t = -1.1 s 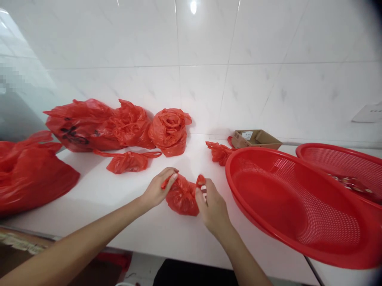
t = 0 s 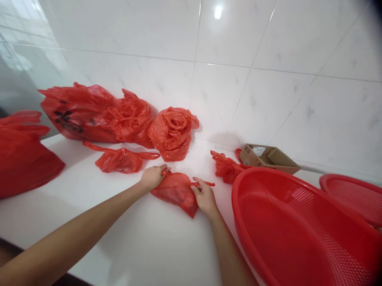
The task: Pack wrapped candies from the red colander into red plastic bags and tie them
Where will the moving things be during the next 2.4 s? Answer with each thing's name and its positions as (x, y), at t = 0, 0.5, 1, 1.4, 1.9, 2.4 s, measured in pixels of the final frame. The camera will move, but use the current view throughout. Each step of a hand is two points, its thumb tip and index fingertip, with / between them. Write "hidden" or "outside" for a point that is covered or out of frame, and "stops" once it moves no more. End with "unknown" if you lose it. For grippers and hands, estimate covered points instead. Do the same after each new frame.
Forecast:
red plastic bag: (177, 192) (170, 193) (173, 197) (173, 198) (169, 197) (169, 199)
left hand: (169, 168)/(165, 174) (157, 169)/(148, 182) (178, 172)/(176, 176) (176, 172)/(174, 178) (154, 170)/(153, 181) (168, 170)/(172, 161)
right hand: (193, 185)/(192, 178) (190, 190)/(187, 179) (190, 191)/(187, 188) (189, 191)/(187, 187) (198, 184)/(193, 180) (200, 186)/(194, 185)

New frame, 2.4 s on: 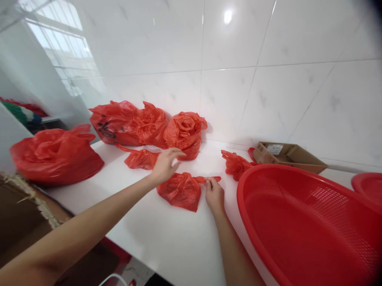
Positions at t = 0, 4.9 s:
red plastic bag: (181, 191) (142, 158)
red plastic bag: (235, 164) (218, 147)
left hand: (179, 166)/(183, 159) (222, 151)/(220, 147)

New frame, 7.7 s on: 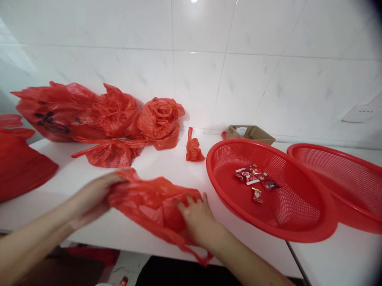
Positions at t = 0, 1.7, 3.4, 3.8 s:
red plastic bag: (158, 207) hidden (191, 220) (184, 224)
handful of wrapped candies: (247, 175) (237, 167) (179, 221) (179, 221)
handful of wrapped candies: (260, 174) hidden (240, 156) (189, 198)
right hand: (175, 236)/(174, 200) (238, 163)/(231, 162) (240, 166)/(235, 159) (190, 208)/(191, 203)

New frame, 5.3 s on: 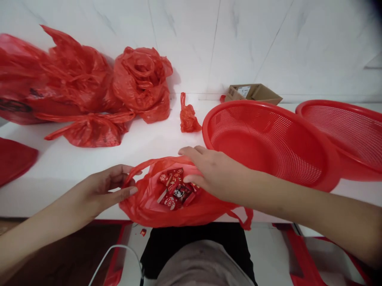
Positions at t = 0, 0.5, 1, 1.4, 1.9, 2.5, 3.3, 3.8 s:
red plastic bag: (176, 195) (180, 197) (188, 201) hidden (151, 174) (149, 182) (147, 180) (158, 170)

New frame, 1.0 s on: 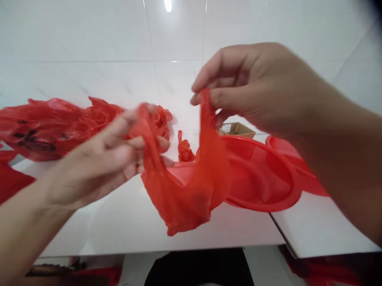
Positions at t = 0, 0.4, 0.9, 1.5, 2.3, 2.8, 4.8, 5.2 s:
red plastic bag: (186, 195) (160, 214) (165, 172) (154, 162) (158, 181) (161, 177) (180, 175) (115, 173)
left hand: (142, 139)/(150, 118) (176, 138)/(164, 156) (170, 174)/(175, 177) (139, 175)/(149, 173) (154, 172)/(150, 181) (156, 168)/(153, 177) (161, 185)/(157, 189) (106, 176)/(103, 171)
right hand: (204, 97)/(196, 93) (171, 139)/(162, 125) (176, 145)/(168, 146) (175, 173)/(179, 184) (172, 196)/(170, 190) (181, 179)/(181, 180) (192, 159)/(187, 170) (178, 170)/(180, 172)

